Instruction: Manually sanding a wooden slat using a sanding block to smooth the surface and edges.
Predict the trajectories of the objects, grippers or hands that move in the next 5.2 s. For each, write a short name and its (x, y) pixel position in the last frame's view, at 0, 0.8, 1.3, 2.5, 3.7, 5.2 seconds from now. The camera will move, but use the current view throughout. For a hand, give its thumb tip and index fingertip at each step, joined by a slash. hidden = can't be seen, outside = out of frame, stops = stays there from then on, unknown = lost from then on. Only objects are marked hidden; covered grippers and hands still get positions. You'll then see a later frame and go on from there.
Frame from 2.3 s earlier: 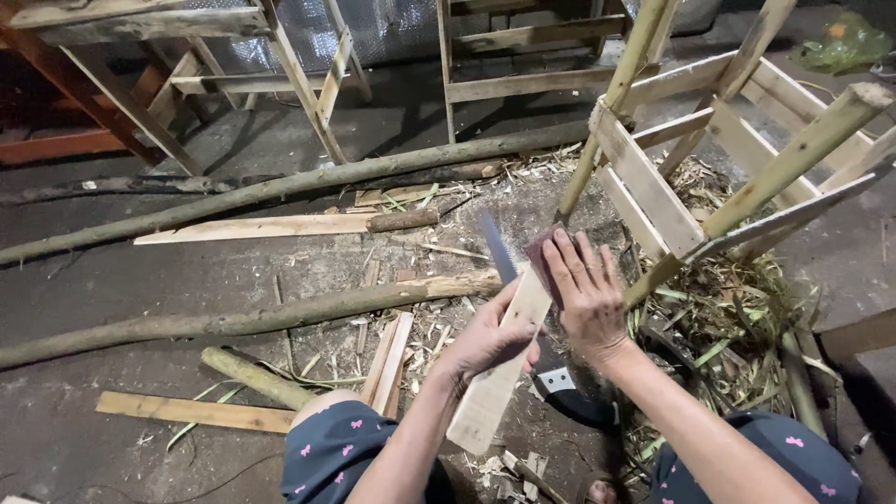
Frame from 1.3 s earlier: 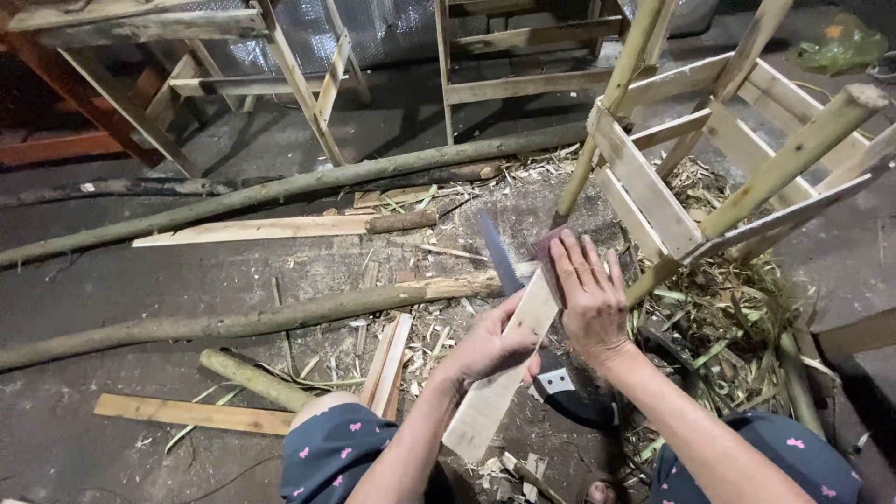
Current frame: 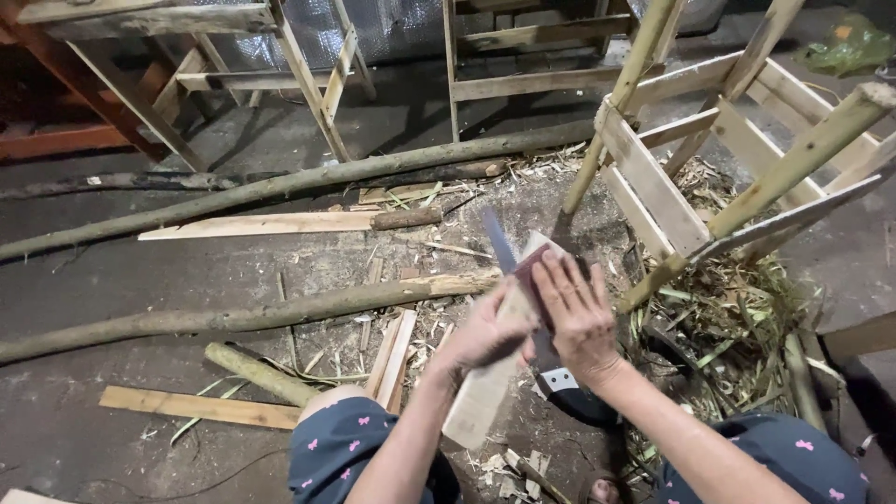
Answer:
maroon sanding block: (542, 279) (555, 267) (535, 285) (553, 264) (602, 249) (587, 266)
left hand: (537, 323)/(538, 276) (540, 337)/(544, 283) (529, 322)/(526, 258) (502, 275)/(518, 261) (500, 280)/(525, 267) (517, 285)/(532, 263)
right hand: (553, 298)/(533, 265) (570, 282)/(550, 252) (540, 308)/(527, 272) (562, 274)/(546, 250) (612, 253)/(616, 240) (583, 256)/(589, 263)

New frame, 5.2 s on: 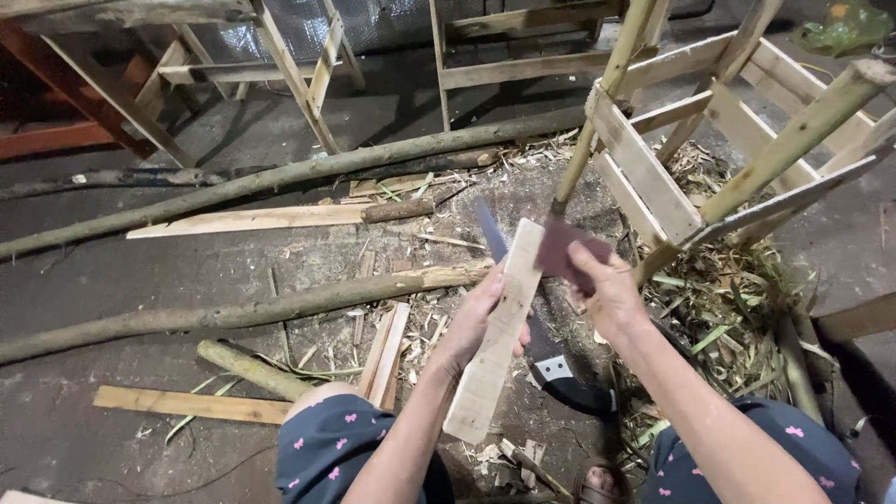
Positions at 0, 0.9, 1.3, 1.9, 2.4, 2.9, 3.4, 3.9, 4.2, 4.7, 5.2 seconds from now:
short pale wooden slat: (501, 330) (496, 330) (500, 327) (508, 318) (505, 320) (499, 316) (510, 316) (504, 314) (507, 317) (515, 321) (521, 320)
maroon sanding block: (573, 253) (559, 254) (569, 247) (570, 247) (548, 274) (556, 271) (601, 231) (552, 270) (546, 275) (564, 250) (578, 235)
left hand: (502, 275)/(518, 252) (495, 276)/(508, 253) (485, 280)/(516, 280) (522, 310)/(520, 277) (529, 319)/(527, 271) (523, 315)/(519, 277) (531, 323)/(529, 284) (527, 317)/(524, 271) (530, 320)/(529, 272) (533, 327)/(536, 274) (538, 330)/(540, 277)
right hand: (568, 243)/(575, 250) (564, 245)/(568, 259) (579, 234)/(579, 252) (580, 237)/(581, 248) (543, 264)/(551, 263) (553, 253)/(553, 254) (611, 219)/(616, 228) (552, 257)/(556, 260) (541, 266)/(553, 274) (565, 238)/(567, 241) (581, 227)/(583, 237)

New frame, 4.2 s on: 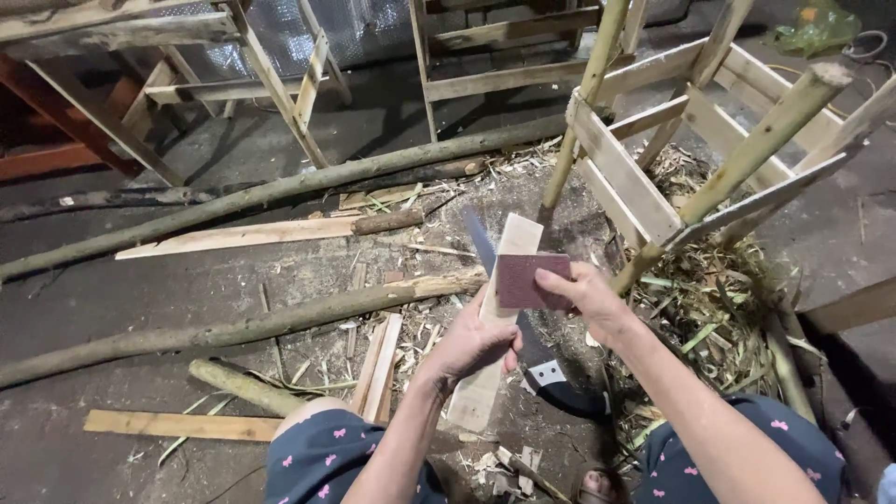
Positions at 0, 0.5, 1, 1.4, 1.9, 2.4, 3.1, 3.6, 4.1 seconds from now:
maroon sanding block: (535, 281) (552, 256) (565, 242) (544, 267) (549, 257) (530, 278) (550, 261) (532, 278) (543, 272)
left hand: (519, 326)/(517, 278) (523, 333)/(524, 281) (527, 336)/(529, 283) (523, 333)/(525, 278) (505, 332)/(509, 276) (503, 334)/(509, 313) (522, 335)/(520, 280) (523, 336)/(526, 287) (524, 336)/(528, 285)
right hand: (529, 272)/(541, 280) (551, 245)/(555, 248) (567, 234)/(570, 243) (540, 256)/(544, 259) (553, 250)/(556, 250) (526, 268)/(536, 274) (548, 246)/(555, 251) (526, 268)/(534, 269) (540, 259)/(544, 262)

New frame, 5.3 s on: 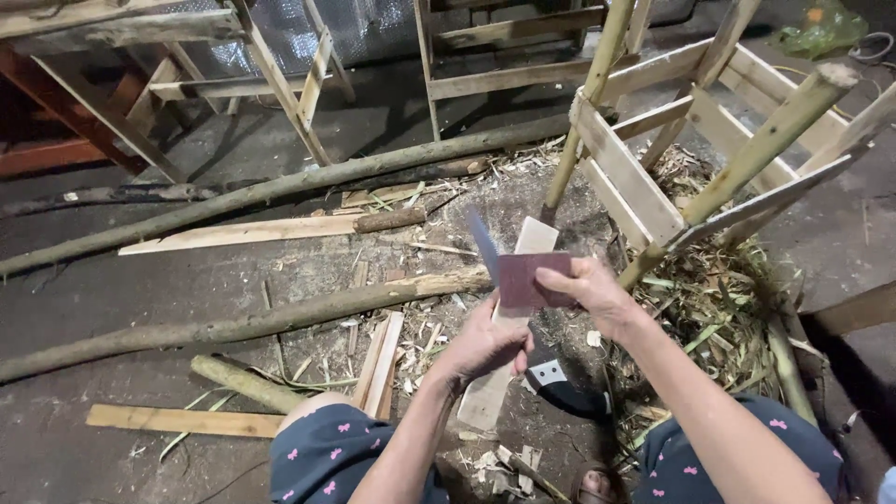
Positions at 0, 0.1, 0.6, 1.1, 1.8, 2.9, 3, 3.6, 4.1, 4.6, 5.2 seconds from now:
maroon sanding block: (535, 280) (554, 258) (545, 267) (571, 238) (536, 281) (563, 249) (574, 239) (566, 247) (568, 246) (554, 261) (572, 247)
right hand: (537, 272)/(537, 271) (549, 244)/(552, 246) (540, 252)/(545, 257) (573, 227)/(578, 236) (522, 266)/(533, 271) (566, 239)/(571, 243) (577, 231)/(582, 242) (569, 236)/(572, 244) (567, 239)/(572, 245) (550, 249)/(553, 253) (571, 233)/(576, 243)

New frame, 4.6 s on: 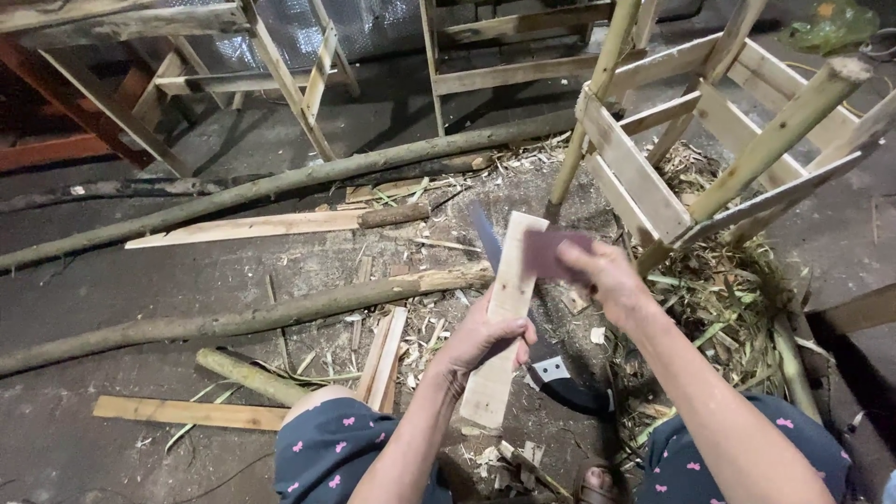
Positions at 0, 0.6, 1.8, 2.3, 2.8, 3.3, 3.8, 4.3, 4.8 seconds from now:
maroon sanding block: (559, 256) (577, 242) (556, 263) (593, 226) (557, 260) (548, 279) (556, 262) (572, 238) (562, 257)
left hand: (526, 323)/(523, 282) (527, 326)/(522, 280) (516, 318)/(511, 271) (519, 316)/(508, 268) (521, 318)/(515, 276) (522, 314)/(518, 270) stops
right hand: (555, 244)/(558, 248) (576, 228)/(581, 238) (558, 254)/(560, 254) (598, 216)/(604, 234) (553, 245)/(554, 247) (546, 268)/(547, 267) (554, 250)/(558, 249) (573, 230)/(578, 236) (563, 237)/(565, 243)

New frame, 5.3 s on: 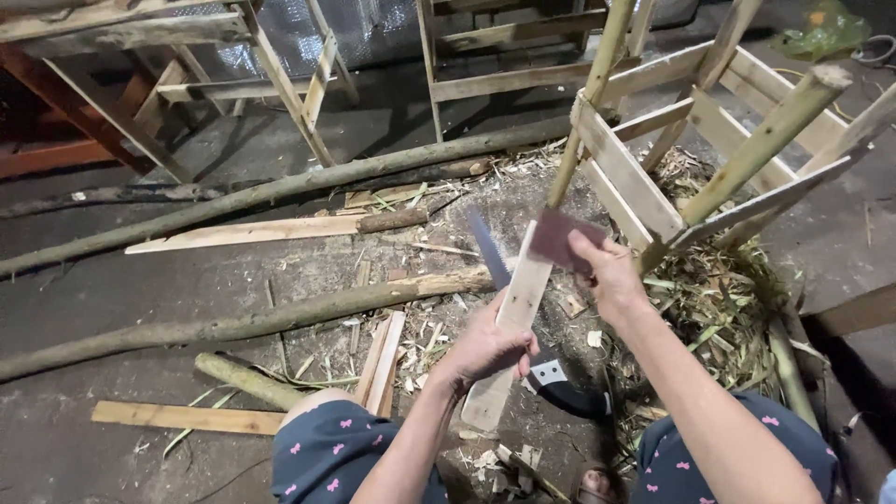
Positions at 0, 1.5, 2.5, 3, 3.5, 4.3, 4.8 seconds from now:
short pale wooden slat: (514, 326) (510, 325) (508, 325) (514, 326) (505, 326) (498, 322) (482, 316)
maroon sanding block: (568, 242) (553, 260) (553, 257) (570, 243) (561, 258) (597, 228) (581, 242)
left hand: (530, 334)/(529, 277) (527, 333)/(526, 273) (526, 331)/(525, 276) (532, 332)/(528, 276) (525, 326)/(519, 275) (514, 301)/(521, 282) (486, 290)/(493, 285)
right hand: (571, 234)/(575, 237) (554, 253)/(557, 254) (551, 249)/(559, 253) (569, 232)/(574, 240) (556, 245)/(562, 246) (604, 219)/(611, 229) (587, 232)/(595, 251)

